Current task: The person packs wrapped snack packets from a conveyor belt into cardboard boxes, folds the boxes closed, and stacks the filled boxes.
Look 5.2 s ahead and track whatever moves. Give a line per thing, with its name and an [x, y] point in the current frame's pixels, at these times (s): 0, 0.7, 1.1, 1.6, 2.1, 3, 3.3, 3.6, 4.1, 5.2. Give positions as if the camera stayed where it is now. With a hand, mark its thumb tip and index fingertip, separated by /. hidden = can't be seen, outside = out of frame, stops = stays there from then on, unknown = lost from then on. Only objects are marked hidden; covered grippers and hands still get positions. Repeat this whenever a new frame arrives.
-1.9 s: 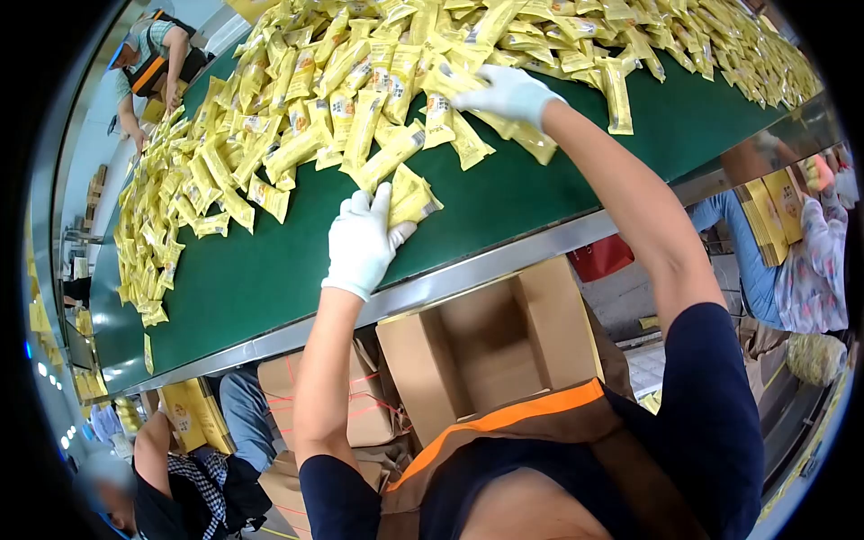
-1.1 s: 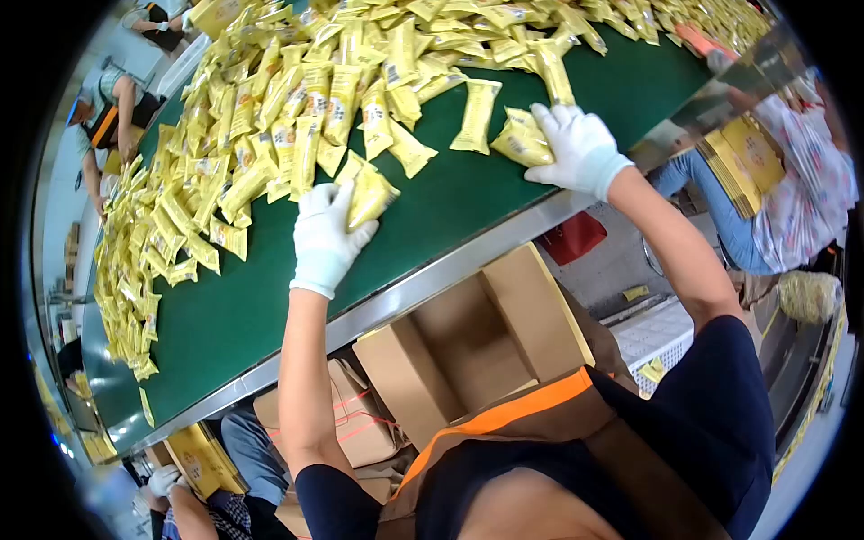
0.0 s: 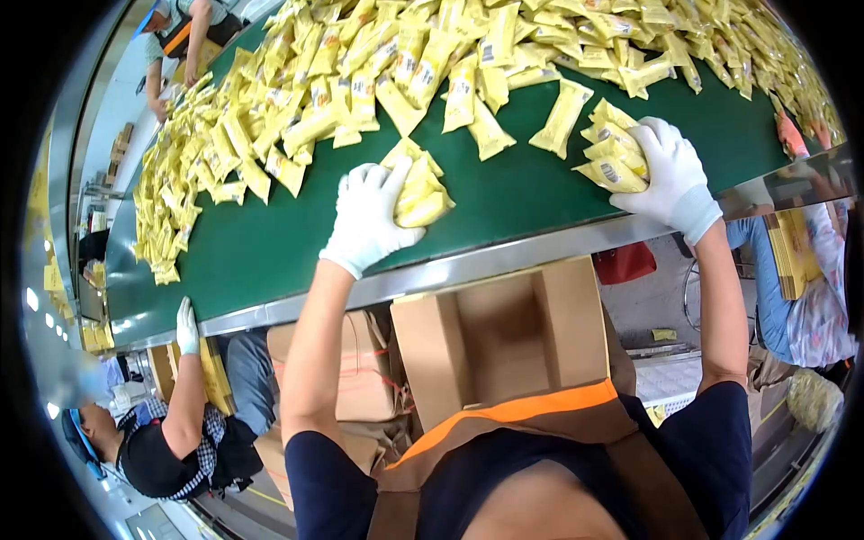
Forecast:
bunch of yellow snack packets: [416, 189] [355, 263] [524, 331] [530, 319] [534, 312] [552, 296] stops
bunch of yellow snack packets: [614, 151] [510, 366] [497, 371] [505, 383] [522, 374] [556, 356] stops
bunch of yellow snack packets: hidden hidden hidden hidden hidden [448, 169] [457, 188] [449, 198] [434, 167] [533, 151]
bunch of yellow snack packets: hidden hidden hidden hidden hidden hidden [596, 134] [618, 151] [524, 200] [644, 160]
left hand: [417, 230]/[405, 160] [353, 314]/[368, 216] [515, 368]/[536, 289] [519, 347]/[541, 281] [533, 318]/[544, 291] [450, 187]/[434, 163] [438, 218]/[444, 176] [444, 217]/[442, 175] [429, 194]/[424, 145] [525, 182]/[524, 127]
right hand: [628, 194]/[633, 131] [540, 377]/[488, 343] [482, 372]/[473, 347] [521, 387]/[485, 361] [510, 387]/[506, 375] [501, 147]/[462, 125] [586, 151]/[573, 102] [620, 175]/[628, 137] [538, 220]/[545, 185] [645, 194]/[643, 140]

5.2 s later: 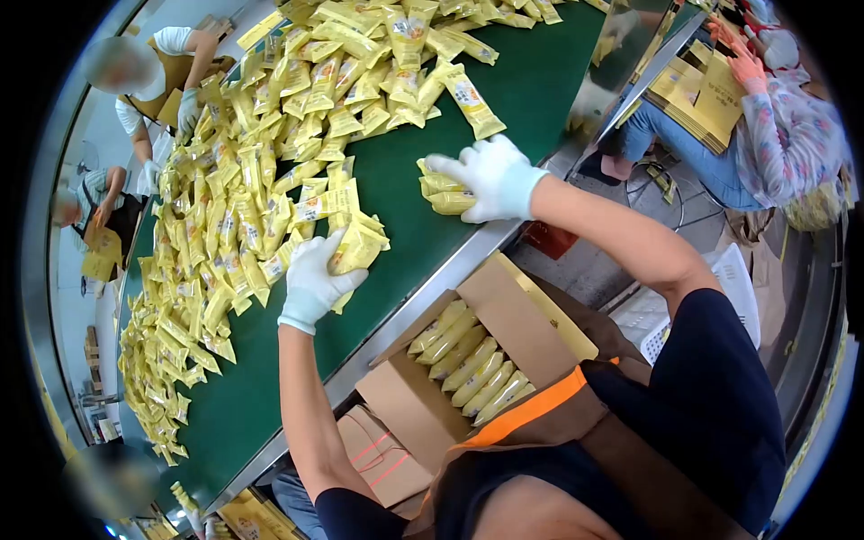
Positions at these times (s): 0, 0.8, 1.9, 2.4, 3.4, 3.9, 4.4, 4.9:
bunch of yellow snack packets: [356, 246] [366, 261] [307, 322] [311, 302] [458, 365] [470, 318] [461, 322] [461, 322]
bunch of yellow snack packets: [448, 185] [483, 167] [474, 170] [435, 217] [493, 389] [515, 373] stops
left hand: [362, 277]/[341, 229] [379, 298]/[339, 234] [329, 339]/[279, 313] [332, 314]/[275, 290] [475, 391]/[454, 313] [485, 339]/[481, 303] [285, 248]/[267, 213] [326, 241]/[294, 215]
right hand: [470, 212]/[442, 165] [497, 203]/[478, 149] [491, 207]/[470, 156] [451, 259]/[423, 213] [510, 399]/[479, 391] [509, 419]/[483, 413] [292, 235]/[290, 200] [444, 248]/[425, 243]

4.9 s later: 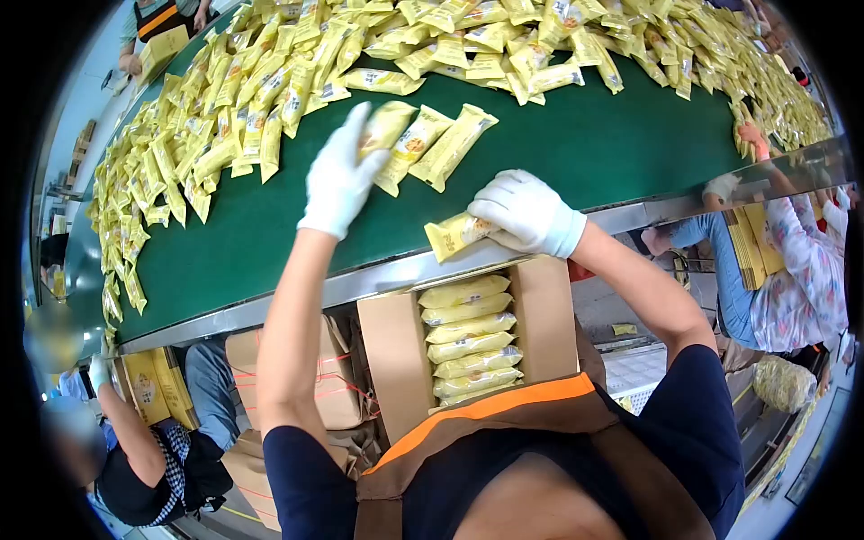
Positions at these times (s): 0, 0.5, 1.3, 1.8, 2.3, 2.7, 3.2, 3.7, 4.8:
yellow cardboard box: [468, 342] [468, 342] [468, 342] [445, 366] hidden hidden hidden hidden hidden
yellow cardboard box: hidden hidden hidden [514, 292] [514, 292] [514, 292] [479, 302] [471, 336] [518, 318]
bunch of yellow snack packets: [383, 132] [331, 174] [494, 345] [478, 389] hidden hidden hidden hidden hidden
bunch of yellow snack packets: [459, 234] [464, 150] [481, 403] [466, 458] hidden hidden hidden hidden hidden
left hand: [381, 151]/[362, 106] [345, 174]/[340, 161] [481, 343]/[484, 295] [300, 322]/[301, 295] [436, 335]/[408, 309] [430, 330]/[402, 306] [385, 338]/[392, 315] [387, 425]/[364, 383] [547, 495]/[580, 433]
right hand: [492, 226]/[479, 212] [477, 168]/[476, 147] [527, 405]/[501, 393] [558, 417]/[562, 409] unknown

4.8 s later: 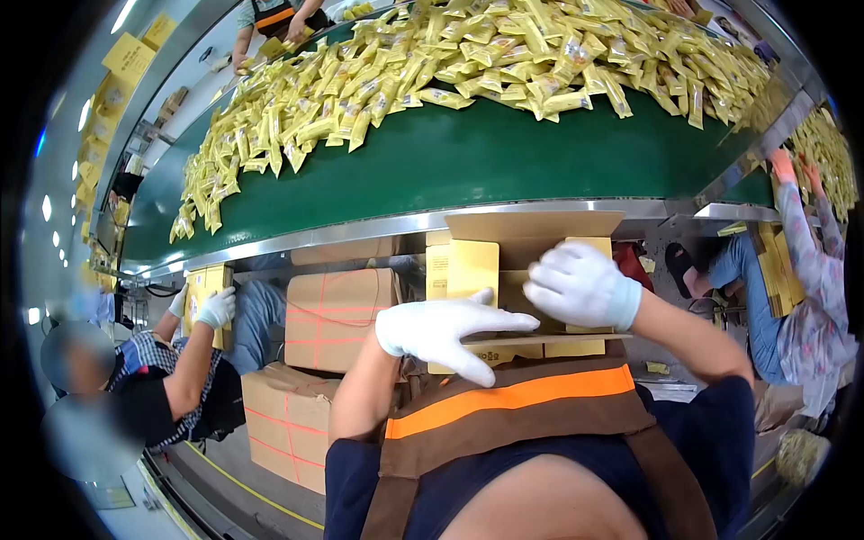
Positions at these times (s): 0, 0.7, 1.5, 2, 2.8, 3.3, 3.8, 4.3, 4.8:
yellow cardboard box: [524, 286] [506, 291] [559, 283] [529, 291] [557, 279] stops
bunch of yellow snack packets: hidden hidden hidden hidden hidden [521, 144] [494, 159] [524, 172] [511, 170]
bunch of yellow snack packets: hidden hidden hidden hidden hidden [620, 163] [613, 188] [581, 182] [612, 137]
left hand: [495, 371]/[534, 324] [446, 262]/[456, 234] [534, 274]/[538, 237] [503, 310]/[484, 274] [467, 93]/[435, 79] [483, 123]/[489, 92] [486, 179]/[478, 148] [502, 191]/[511, 162] [503, 180]/[492, 166]
right hand: [544, 297]/[534, 279] [589, 293]/[567, 288] [576, 285]/[590, 255] [564, 303]/[578, 267] [502, 62]/[502, 37] [575, 117]/[569, 74] [619, 202]/[625, 182] [585, 200]/[593, 175] [597, 124]/[612, 117]

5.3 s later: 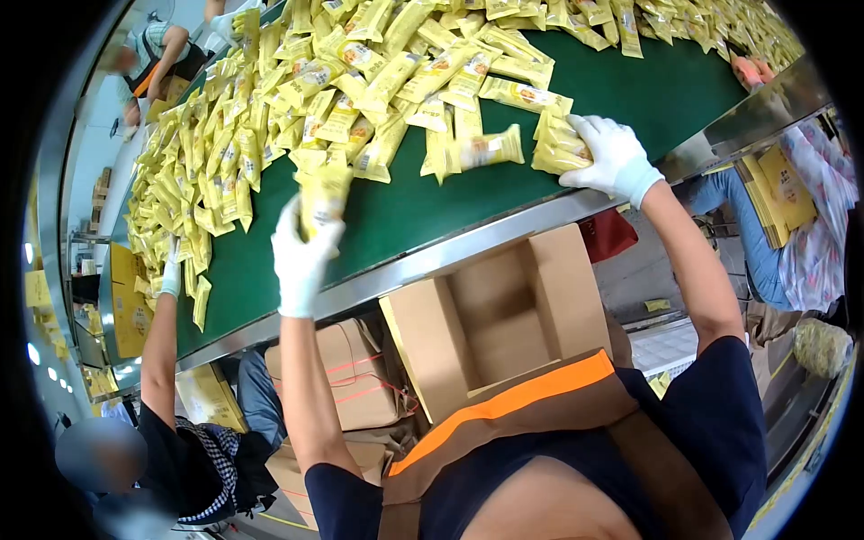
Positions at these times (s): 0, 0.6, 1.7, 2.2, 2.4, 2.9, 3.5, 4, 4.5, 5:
bunch of yellow snack packets: [324, 200] [373, 217] [345, 226] [341, 238] [332, 234] [524, 289] [506, 281] [527, 271] stops
bunch of yellow snack packets: [562, 143] [486, 210] [578, 134] [608, 187] [509, 320] [508, 365] [519, 360] [544, 330] stops
bunch of yellow snack packets: hidden hidden hidden hidden hidden hidden hidden hidden [400, 136] [438, 144]
bunch of yellow snack packets: hidden hidden hidden hidden hidden hidden hidden hidden [571, 26] [587, 124]
left hand: [341, 223]/[312, 200] [382, 252]/[345, 192] [367, 263]/[319, 210] [359, 266]/[300, 220] [359, 261]/[334, 207] [514, 325]/[529, 257] [521, 305]/[519, 297] [387, 121]/[351, 94] [398, 166]/[382, 130] [438, 178]/[413, 133]
right hand: [567, 177]/[574, 120] [515, 229]/[480, 184] [585, 166]/[595, 117] [643, 249]/[576, 144] [545, 335]/[495, 308] [529, 378]/[493, 354] [546, 375]/[512, 364] [416, 118]/[409, 81] [559, 51]/[573, 29] [594, 132]/[607, 119]

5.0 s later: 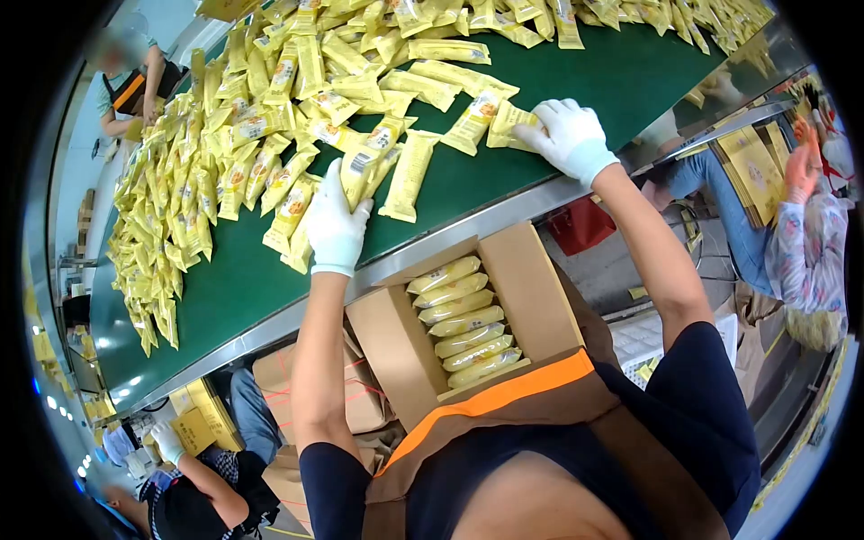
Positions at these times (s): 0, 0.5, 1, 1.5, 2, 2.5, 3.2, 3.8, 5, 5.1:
bunch of yellow snack packets: [362, 169] [355, 213] [360, 189] [373, 221] [307, 235] [311, 223] [302, 224] [456, 291] [486, 277] [486, 277]
bunch of yellow snack packets: [516, 128] [529, 154] [505, 154] [480, 164] [451, 203] [489, 151] [500, 146] [486, 357] [509, 329] [509, 329]
yellow snack packet: hidden hidden hidden hidden hidden hidden hidden hidden [313, 125] [305, 148]
yellow snack packet: hidden hidden hidden hidden hidden hidden hidden hidden [448, 79] [428, 95]
left hand: [365, 203]/[336, 161] [356, 233]/[338, 200] [366, 214]/[336, 192] [374, 255]/[344, 212] [317, 270]/[290, 229] [318, 263]/[285, 211] [320, 258]/[272, 200] [462, 356]/[453, 248] [346, 142]/[290, 120] [323, 167]/[277, 142]
right hand: [522, 136]/[539, 120] [547, 175]/[539, 138] [529, 179]/[514, 141] [508, 193]/[474, 141] [482, 218]/[437, 176] [517, 179]/[491, 130] [525, 178]/[487, 111] [514, 354]/[471, 331] [382, 117]/[380, 91] [408, 128]/[404, 109]

